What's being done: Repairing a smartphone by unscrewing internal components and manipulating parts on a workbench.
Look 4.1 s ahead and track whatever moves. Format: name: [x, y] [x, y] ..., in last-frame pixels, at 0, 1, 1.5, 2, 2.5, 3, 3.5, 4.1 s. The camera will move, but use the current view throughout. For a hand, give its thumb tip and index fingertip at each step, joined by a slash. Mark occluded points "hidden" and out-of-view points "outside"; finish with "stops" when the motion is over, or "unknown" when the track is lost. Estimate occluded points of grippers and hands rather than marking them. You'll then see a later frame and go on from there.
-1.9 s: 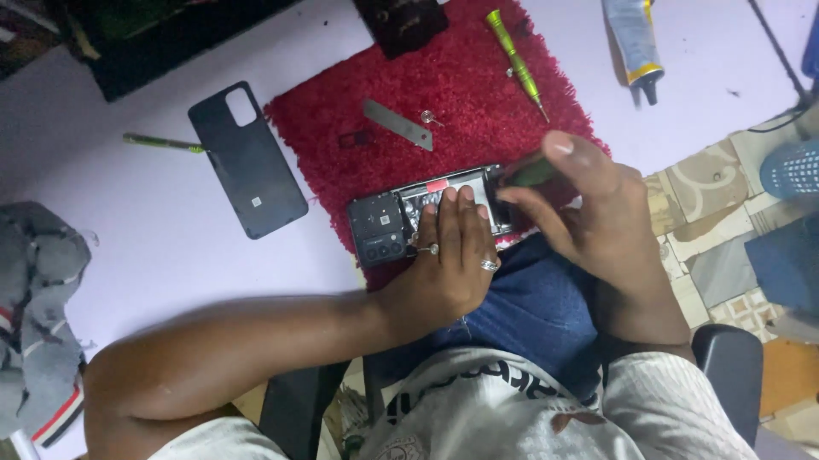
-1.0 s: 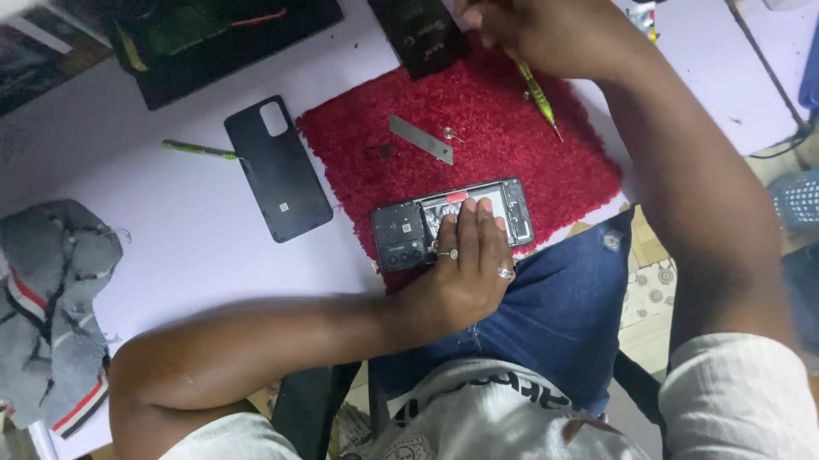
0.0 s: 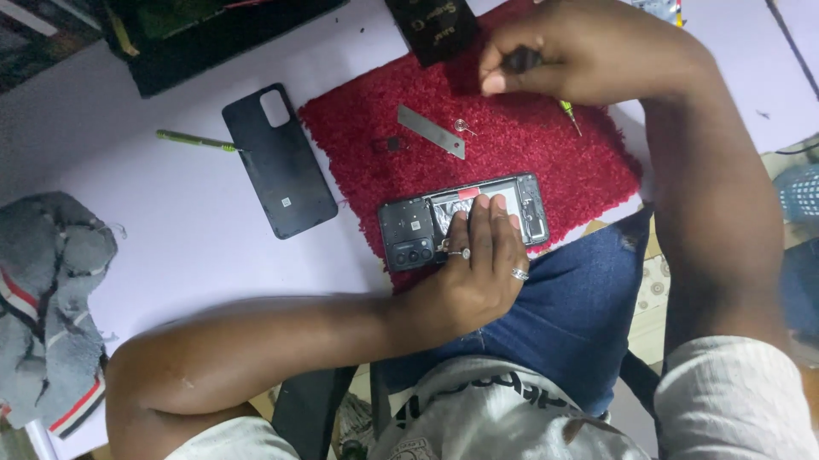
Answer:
green and black screwdriver: [521, 60] [531, 105] [535, 96] [652, 51] [590, 59] [569, 88] [572, 89] [628, 145]
left hand: [518, 250]/[515, 216] [524, 255]/[513, 214] [522, 252]/[515, 216] [513, 250]/[510, 217] [517, 250]/[514, 222] [514, 256]/[510, 220] [515, 255]/[513, 222] [490, 187]/[502, 187]
right hand: [489, 91]/[485, 91] [512, 140]/[504, 137] [510, 134]/[509, 131] [711, 21]/outside [637, 31]/[680, 13] [597, 45]/[636, 14] [612, 45]/[647, 19] [709, 112]/[706, 90]

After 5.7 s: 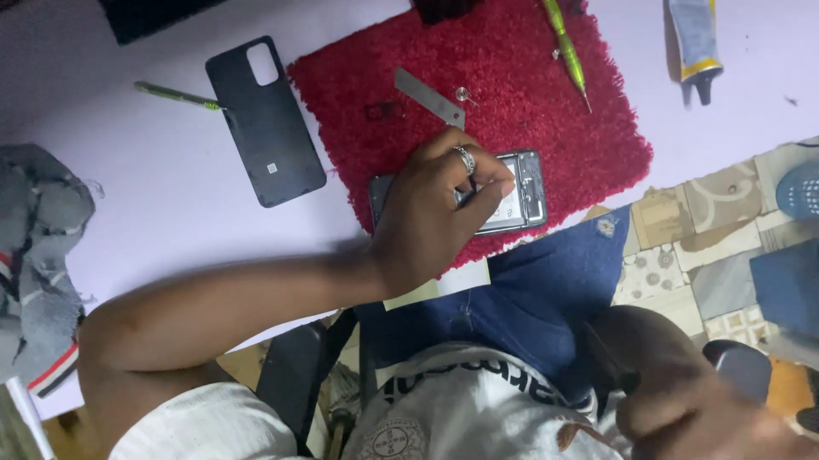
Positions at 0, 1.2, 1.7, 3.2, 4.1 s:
green and black screwdriver: hidden [622, 229] [636, 222] [632, 218] [654, 190]
left hand: [507, 183]/[502, 184] [497, 184]/[495, 186] [503, 193]/[499, 177] [502, 192]/[501, 185] [517, 200]/[505, 187]

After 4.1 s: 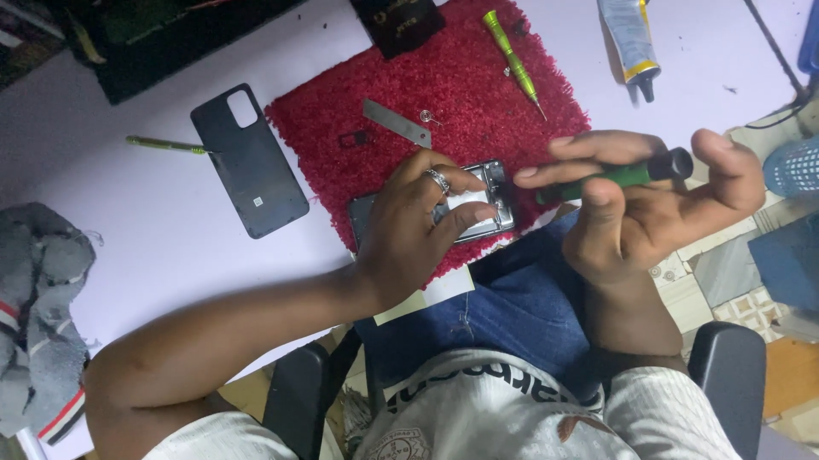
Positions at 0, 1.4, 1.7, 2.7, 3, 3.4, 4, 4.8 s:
green and black screwdriver: [591, 183] [553, 193] [546, 182] [532, 200] [528, 198] [537, 188] [573, 161] [541, 112]
left hand: [485, 205]/[475, 195] [508, 249]/[497, 221] [497, 241]/[500, 217] [500, 251]/[492, 237] [506, 256]/[494, 227] [507, 256]/[501, 221] [511, 255]/[505, 226] [420, 125]/[424, 123]
right hand: [602, 176]/[682, 155] [522, 210]/[555, 165] [521, 203]/[571, 149] [507, 212]/[548, 181] [509, 211]/[551, 169] [510, 209]/[557, 163] [534, 180]/[607, 122] [546, 114]/[581, 89]

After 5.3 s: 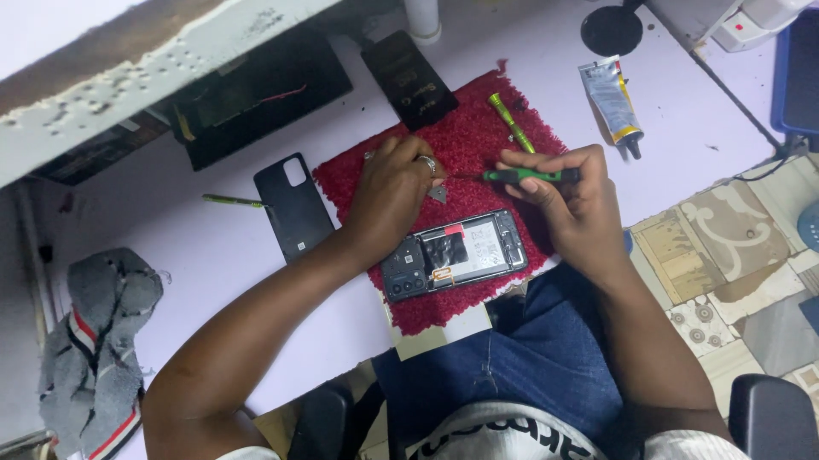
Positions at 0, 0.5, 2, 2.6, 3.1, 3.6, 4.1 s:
green and black screwdriver: [522, 176] [535, 170] [581, 193] [579, 204] stops
left hand: [436, 181]/[438, 187] [437, 177]/[437, 184] [478, 232]/[477, 219] [490, 251]/[486, 247] [493, 256]/[489, 255] [493, 255]/[488, 255] [494, 250]/[480, 252]
right hand: [522, 178]/[540, 163] [542, 169]/[560, 151] [599, 178]/[620, 151] [600, 194]/[625, 164] [598, 199]/[623, 167] [596, 202]/[620, 171] [593, 206]/[620, 174]

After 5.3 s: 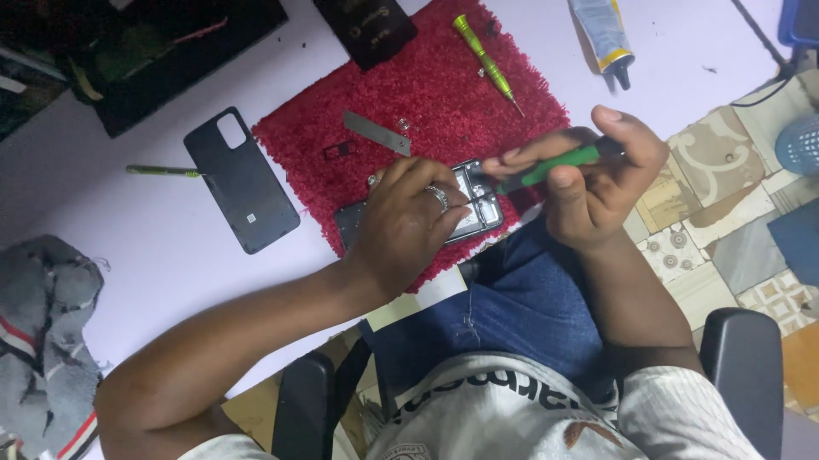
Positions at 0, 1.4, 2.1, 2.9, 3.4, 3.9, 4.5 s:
green and black screwdriver: [550, 167] [566, 179] [569, 181] [562, 192] [535, 238] [535, 206] [529, 197]
left hand: [470, 210]/[458, 211] [464, 210]/[474, 185] [466, 210]/[475, 185] [465, 209]/[474, 185] [458, 206]/[473, 184] [458, 212]/[476, 183] [469, 223]/[469, 196]
right hand: [563, 172]/[596, 128] [572, 187]/[624, 157] [574, 190]/[629, 160] [556, 205]/[621, 173] [512, 265]/[554, 257] [515, 241]/[558, 193] [498, 233]/[545, 182]

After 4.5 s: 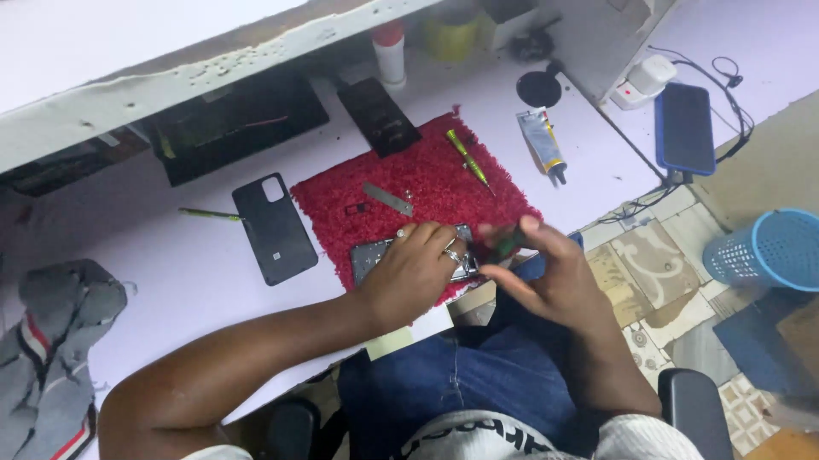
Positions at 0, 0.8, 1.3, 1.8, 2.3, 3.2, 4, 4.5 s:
green and black screwdriver: [507, 244] [514, 262] [501, 269] [506, 264] [510, 235] [415, 136] [508, 199] [506, 201]
left hand: [461, 270]/[461, 251] [474, 305]/[463, 253] [472, 307]/[462, 256] [464, 297]/[468, 261] [466, 299]/[471, 261] [465, 295]/[471, 258] [442, 252]/[437, 252] [454, 260]/[443, 251]
right hand: [484, 275]/[518, 230] [497, 278]/[524, 245] [490, 280]/[518, 254] [493, 290]/[517, 259] [496, 249]/[543, 211] [412, 159]/[419, 95] [492, 213]/[554, 160] [488, 218]/[548, 163]

